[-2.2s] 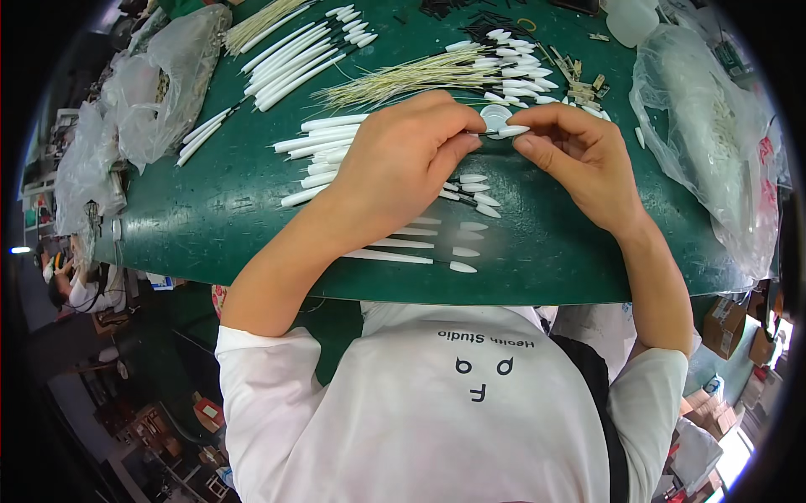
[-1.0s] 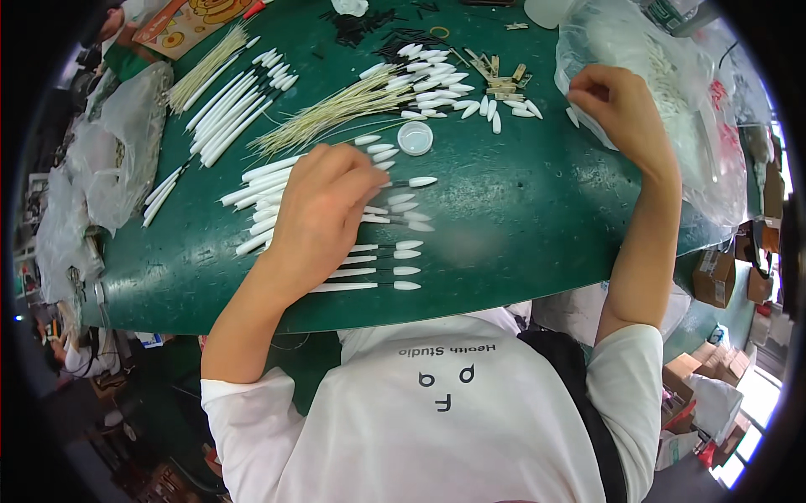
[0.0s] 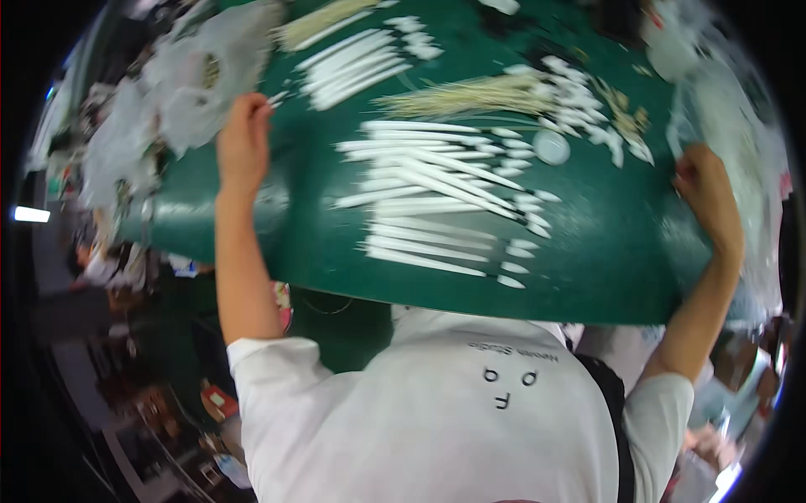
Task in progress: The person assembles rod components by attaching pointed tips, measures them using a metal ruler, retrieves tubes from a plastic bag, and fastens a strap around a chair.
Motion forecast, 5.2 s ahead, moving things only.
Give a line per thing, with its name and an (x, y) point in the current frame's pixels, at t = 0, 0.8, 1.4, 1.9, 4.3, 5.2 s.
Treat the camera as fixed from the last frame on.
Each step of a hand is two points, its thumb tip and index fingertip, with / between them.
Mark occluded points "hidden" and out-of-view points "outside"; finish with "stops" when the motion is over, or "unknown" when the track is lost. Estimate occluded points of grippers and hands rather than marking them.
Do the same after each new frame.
white tapered rod: (270, 103) (423, 67) (408, 67) (433, 79) (542, 153) (514, 156)
white pointed tip: (676, 171) (676, 171) (676, 171) (676, 171) (570, 155) (570, 168)
left hand: (268, 111)/(269, 105) (516, 138)/(531, 134) (504, 133)/(520, 126) (512, 152)/(532, 145) (540, 156)/(544, 147) (515, 153)/(526, 144)
right hand: (686, 180)/(689, 169) (562, 165)/(574, 138) (549, 158)/(557, 126) (554, 164)/(559, 129) (575, 164)/(570, 148) (606, 141)/(602, 119)

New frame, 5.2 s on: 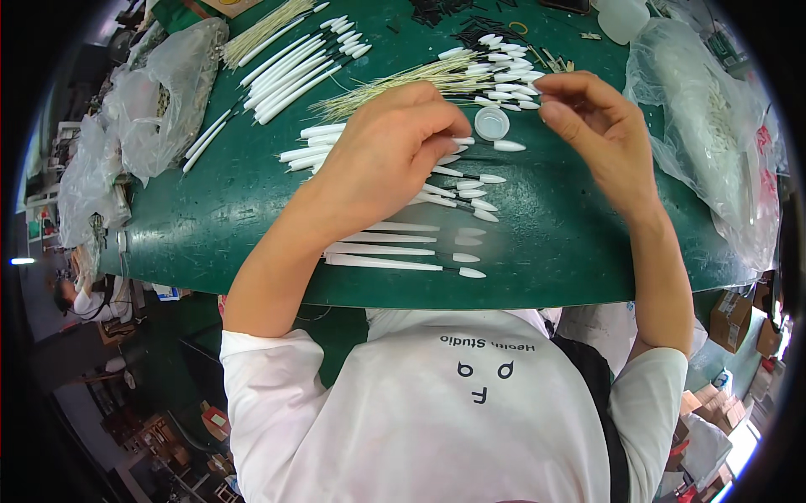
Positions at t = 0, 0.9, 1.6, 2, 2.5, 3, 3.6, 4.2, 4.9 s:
white tapered rod: (460, 141) (420, 151) stops
white tapered rod: (205, 135) (177, 175) (307, 73) (397, 60) (464, 116) (475, 116) (480, 127) (453, 166) (404, 163)
white tapered rod: (203, 147) (203, 147) (203, 147) (203, 147) (203, 147) (203, 147) (203, 147) (203, 147) (210, 117)
white pointed tip: (509, 146) (499, 171) stops
white pointed tip: hidden (605, 88) (526, 117) (520, 121) (521, 118) (507, 121) (501, 128) (495, 178) (492, 185)
left hand: (447, 138)/(458, 127) (232, 111)/(228, 107) (407, 106)/(429, 94) (456, 133)/(469, 123) (456, 121)/(459, 112) (462, 122)/(464, 115) (470, 132)/(472, 127) (445, 167)/(456, 157) (226, 106)/(222, 105)
right hand: (546, 111)/(542, 89) (614, 95)/(615, 92) (535, 117)/(522, 113) (528, 120)/(515, 119) (523, 126)/(519, 114) (511, 129)/(509, 118) (512, 137)/(507, 124) (616, 96)/(616, 89) (597, 103)/(600, 97)

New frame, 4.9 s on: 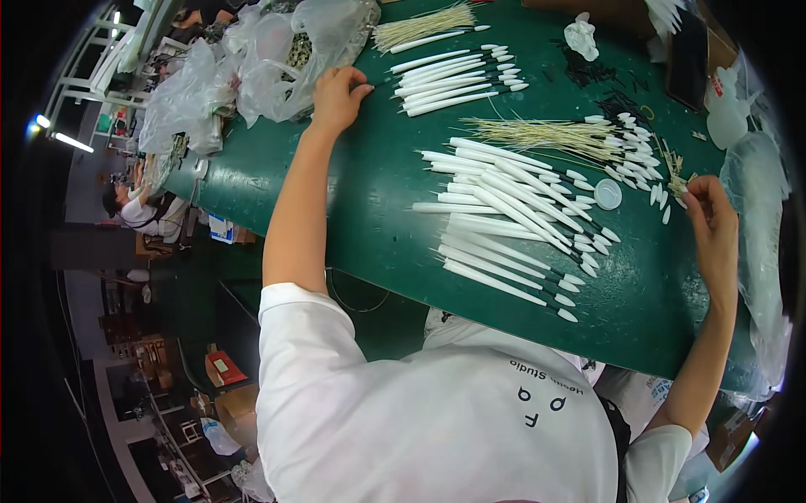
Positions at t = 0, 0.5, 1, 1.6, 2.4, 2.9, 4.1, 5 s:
white tapered rod: (353, 88) (480, 81) (583, 117) (566, 125) (616, 185) (628, 197) (615, 182) (592, 215)
white pointed tip: (681, 201) (631, 195) (627, 195) (627, 196) (622, 190) (619, 196) (629, 97) (630, 152)
left hand: (365, 84)/(361, 82) (521, 117)/(527, 108) (579, 178)/(597, 172) (573, 180)/(589, 177) (583, 180)/(588, 174) (595, 193)/(599, 186) (594, 135)/(608, 133) (596, 195)/(608, 180)
right hand: (691, 198)/(694, 193) (640, 199)/(628, 194) (635, 198)/(620, 190) (633, 200)/(618, 191) (624, 198)/(625, 186) (624, 202)/(622, 193) unknown

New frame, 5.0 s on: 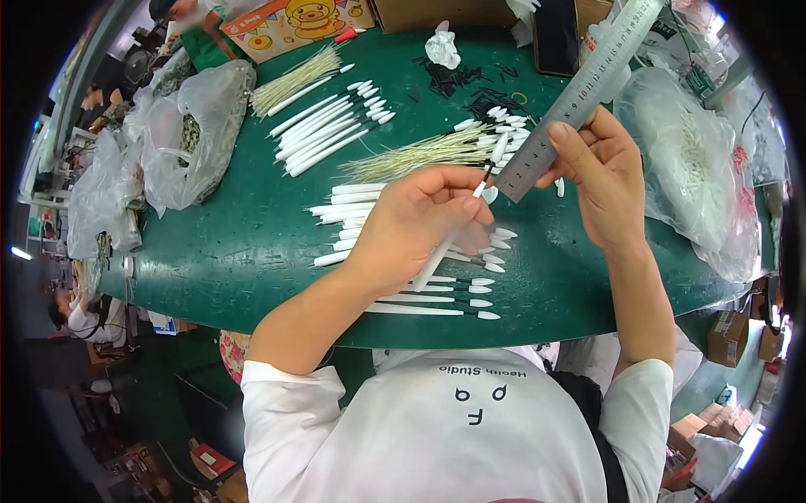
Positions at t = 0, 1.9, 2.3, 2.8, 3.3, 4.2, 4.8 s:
metal ruler: (583, 96) (621, 101) (615, 109) (588, 130) (608, 121) (577, 124) (576, 120)
white tapered rod: (450, 234) (409, 185) (323, 119) hidden hidden hidden hidden
white pointed tip: (499, 148) (472, 107) (364, 95) hidden hidden hidden hidden
white rod with pointed tip: hidden hidden hidden (442, 224) (448, 164) (465, 227) (470, 214)
left hand: (474, 202)/(485, 182) (429, 158)/(440, 142) (331, 114)/(331, 104) (439, 234)/(446, 219) (446, 184)/(450, 171) (483, 235)/(485, 188) (479, 237)/(483, 189)
right hand: (560, 126)/(549, 121) (605, 126)/(590, 119) (602, 125)/(587, 117) (602, 127)/(582, 115) (607, 130)/(592, 116) (564, 141)/(553, 134) (560, 140)/(549, 133)

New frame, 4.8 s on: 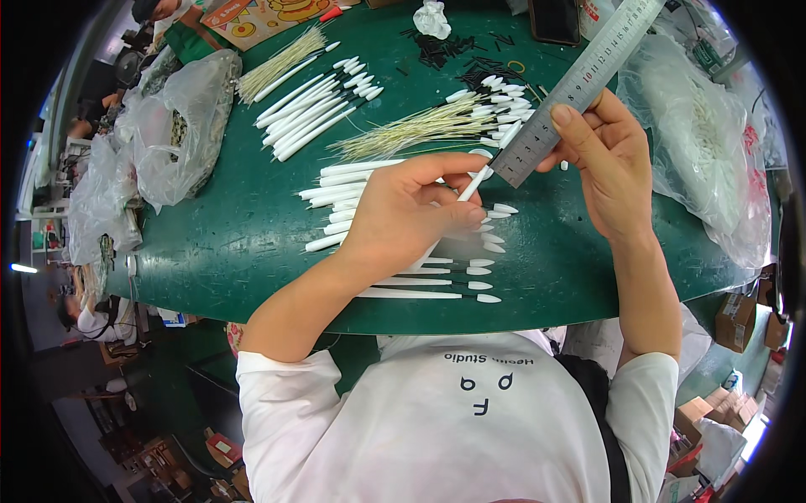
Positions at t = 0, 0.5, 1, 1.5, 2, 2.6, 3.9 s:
metal ruler: (579, 88) (609, 85) (586, 104) (591, 102) (601, 86) (582, 92) (580, 91)
white rod with pointed tip: (466, 194) (321, 91) hidden hidden hidden hidden hidden
pair of white rods with pointed tips: hidden hidden (433, 227) (445, 214) (450, 188) (458, 198) hidden
left hand: (476, 218)/(480, 165) (318, 97)/(325, 81) (431, 238)/(442, 218) (436, 233)/(439, 219) (464, 168)/(464, 173) (476, 182)/(484, 163) unknown
right hand: (562, 110)/(550, 102) (594, 102)/(579, 95) (596, 102)/(575, 88) (596, 99)/(574, 87) (588, 104)/(571, 93) (570, 106)/(552, 90) (566, 108)/(551, 102)

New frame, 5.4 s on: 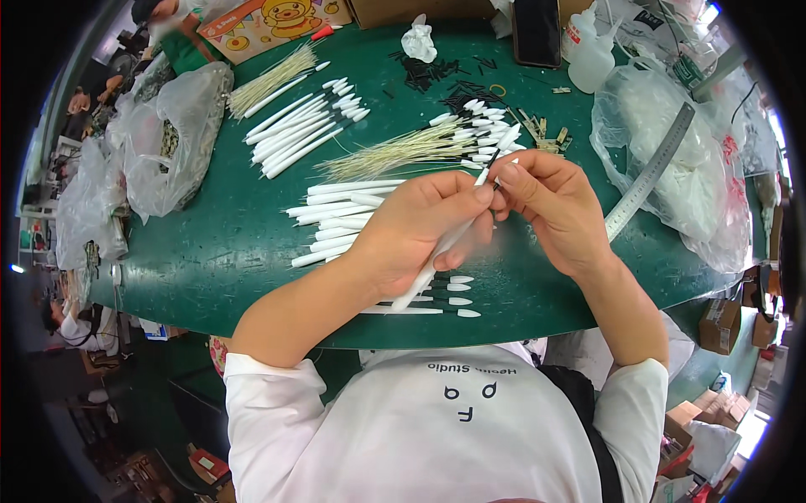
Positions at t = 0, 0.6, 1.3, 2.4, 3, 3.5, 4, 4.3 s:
metal ruler: (651, 174) (651, 174) (651, 174) (647, 177) (581, 110) (579, 115) (583, 115) (605, 106)
pair of white rods with pointed tips: (458, 224) (460, 231) (459, 230) (460, 219) (459, 220) (462, 223) (462, 220) (445, 206)
left hand: (484, 190)/(496, 207) (491, 199)/(498, 216) (497, 197)/(494, 219) (479, 190)/(497, 185) (481, 194)/(495, 187) (484, 197)/(498, 192) (485, 199)/(499, 194) (471, 186)/(483, 178)
right hand: (512, 170)/(493, 175) (521, 172)/(502, 183) (517, 175)/(498, 187) (636, 188)/(634, 197) (583, 108)/(571, 102) (581, 109)/(569, 104) (581, 109)/(571, 103) (610, 114)/(597, 107)

